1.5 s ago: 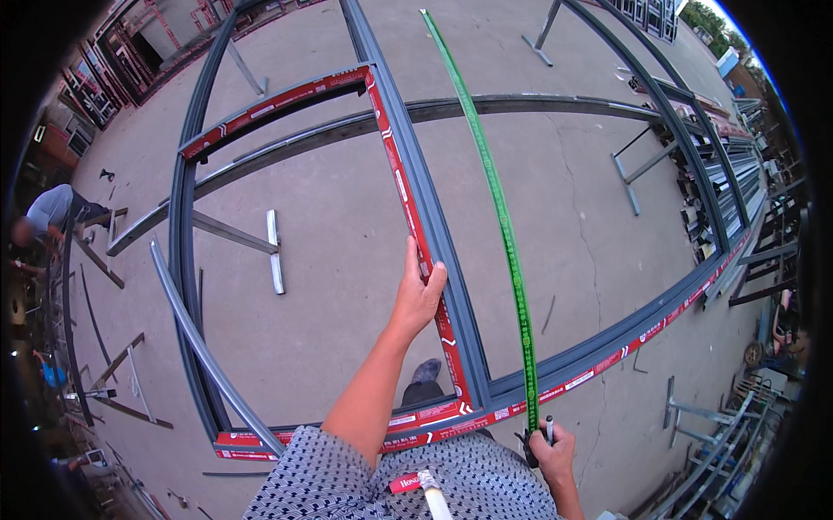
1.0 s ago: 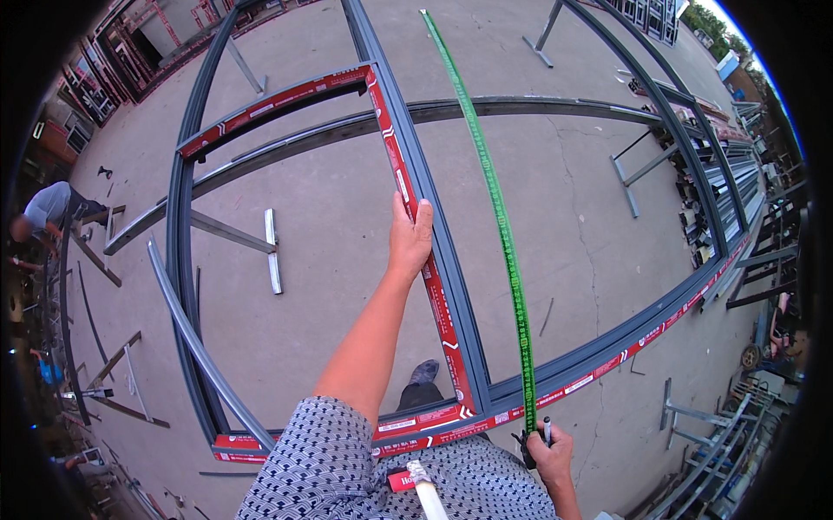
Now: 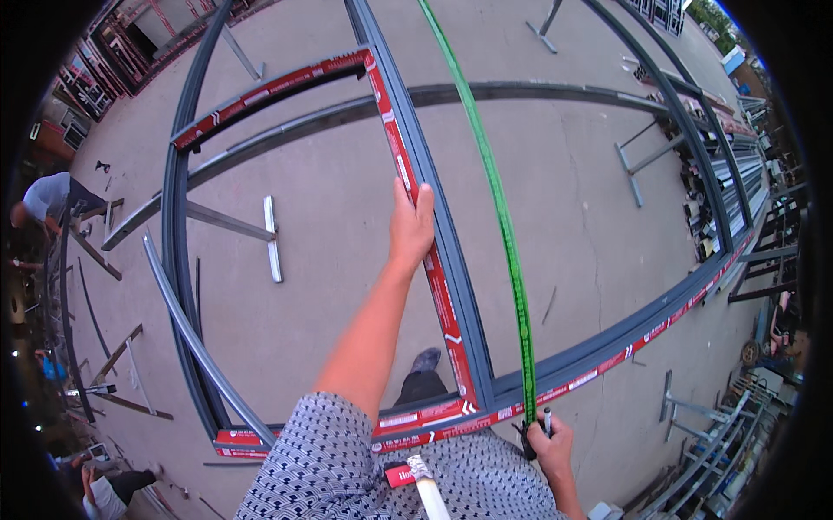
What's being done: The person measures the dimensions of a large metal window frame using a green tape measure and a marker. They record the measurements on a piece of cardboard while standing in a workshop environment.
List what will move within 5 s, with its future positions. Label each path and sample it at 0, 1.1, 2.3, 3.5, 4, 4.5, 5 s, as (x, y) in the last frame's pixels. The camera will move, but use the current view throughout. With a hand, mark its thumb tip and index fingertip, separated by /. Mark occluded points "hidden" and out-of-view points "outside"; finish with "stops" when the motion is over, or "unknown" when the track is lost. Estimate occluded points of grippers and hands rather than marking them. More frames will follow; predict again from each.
green tape measure: (514, 266) (515, 372) (508, 378) (489, 380) stops
black and white marker: (547, 421) (542, 444) (536, 453) (527, 458) stops
small gray window sash with red film: (409, 179) (412, 272) hidden hidden hidden hidden (431, 281)
left hand: (427, 185)/(408, 173) (411, 158)/(421, 169) unknown
right hand: (532, 423)/(528, 420) (527, 448)/(525, 446) (521, 457)/(520, 448) (512, 464)/(517, 449) stops

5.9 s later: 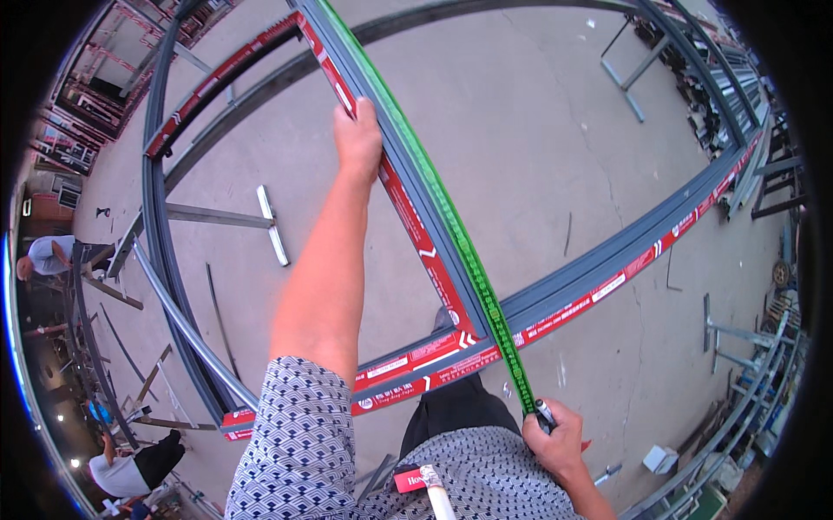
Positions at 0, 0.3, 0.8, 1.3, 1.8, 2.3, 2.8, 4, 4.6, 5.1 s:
green tape measure: (462, 240) (467, 230) (487, 294) (476, 300) (475, 300) (474, 299) (475, 300) (489, 296) (464, 271) (469, 222)
black and white marker: (544, 412) (549, 408) (544, 403) (537, 409) (534, 410) (533, 410) (531, 412) (540, 425) (528, 434) (537, 429)
small gray window sash with red film: (391, 182) (387, 182) (379, 180) (374, 180) hidden hidden hidden (379, 171) (372, 171) (390, 168)
left hand: (363, 99)/(363, 104) (359, 99)/(358, 103) (354, 94)/(361, 99) (352, 86)/(354, 95) unknown
right hand: (529, 421)/(531, 409) (534, 414)/(537, 409) (527, 413)/(532, 400) (525, 417)/(533, 398) (523, 418)/(533, 397) (522, 419)/(532, 399) (523, 418)/(533, 399) (531, 430)/(540, 414) (521, 436)/(531, 421) (526, 431)/(532, 422)

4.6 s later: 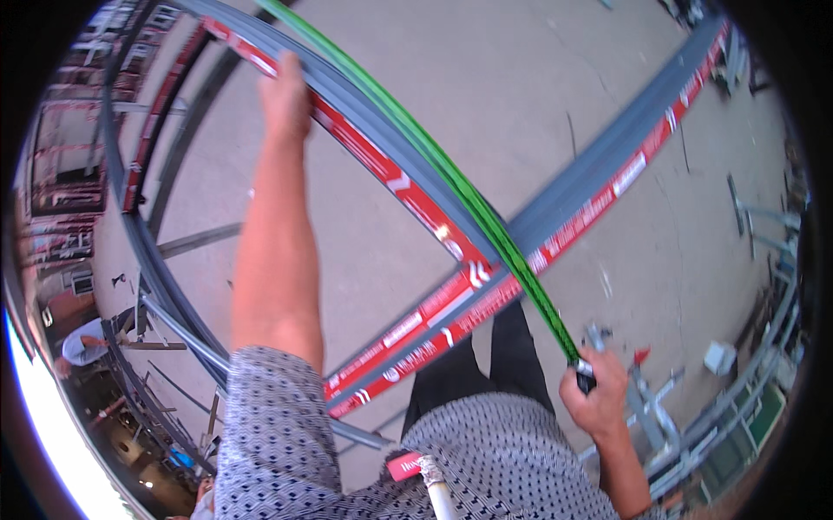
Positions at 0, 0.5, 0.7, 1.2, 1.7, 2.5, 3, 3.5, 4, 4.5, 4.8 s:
green tape measure: (469, 198) (458, 143) (456, 135) (458, 133) (455, 133) (459, 131) (452, 138) (442, 144) (479, 189) (499, 227) (508, 239)
small gray window sash with red film: (336, 123) (352, 114) (357, 111) (358, 112) (355, 109) (352, 107) (354, 108) (354, 109) (351, 112) (345, 113) (343, 116)
left hand: (296, 46)/(309, 60) (300, 50)/(317, 62) (303, 50)/(318, 58) (303, 52)/(321, 58) (307, 49)/(324, 65) (304, 48)/(322, 68) (304, 49)/(323, 69) (304, 50)/(321, 67) (298, 49)/(321, 69) (280, 39)/(299, 58) (277, 37)/(301, 50)

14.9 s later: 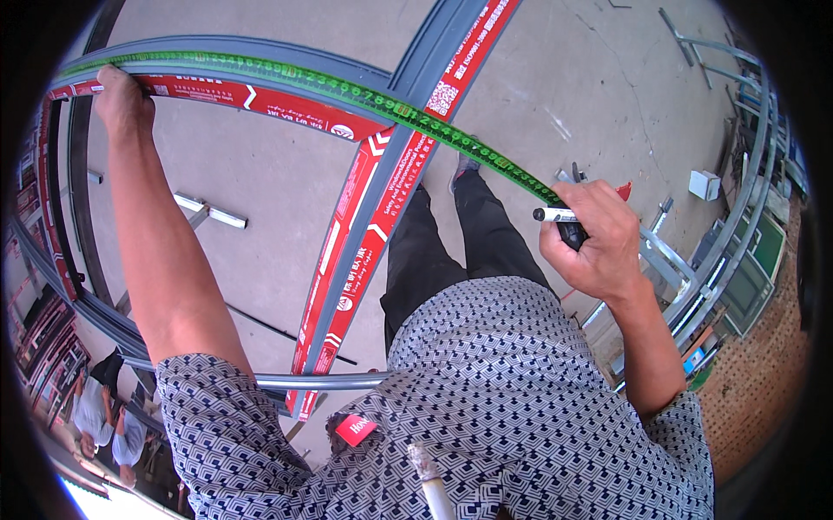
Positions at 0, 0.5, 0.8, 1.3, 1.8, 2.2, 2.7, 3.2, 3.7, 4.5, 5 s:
green tape measure: (394, 108) (394, 105) (394, 105) (398, 105) (398, 105) (397, 105) (397, 103) (398, 104) (397, 105) (375, 105) (325, 61)
black and white marker: (554, 214) (554, 213) (555, 214) (556, 213) (555, 214) (554, 215) (554, 215) (555, 215) (556, 216) (554, 212) (574, 212)
left hand: (108, 68)/(125, 62) (109, 66)/(124, 64) (109, 66)/(126, 61) (108, 66)/(126, 63) (108, 67)/(123, 65) (108, 68)/(123, 66) (108, 67)/(122, 66) (107, 67)/(123, 65) (107, 68)/(121, 66) (107, 70)/(132, 63) (110, 85)/(137, 68)
right hand: (557, 225)/(560, 190) (557, 224)/(560, 190) (558, 225)/(559, 190) (558, 224)/(560, 189) (559, 224)/(559, 189) (560, 224)/(560, 188) (558, 224)/(560, 187) (559, 225)/(560, 187) (559, 226)/(561, 188) (554, 224)/(558, 197) (561, 227)/(562, 216)

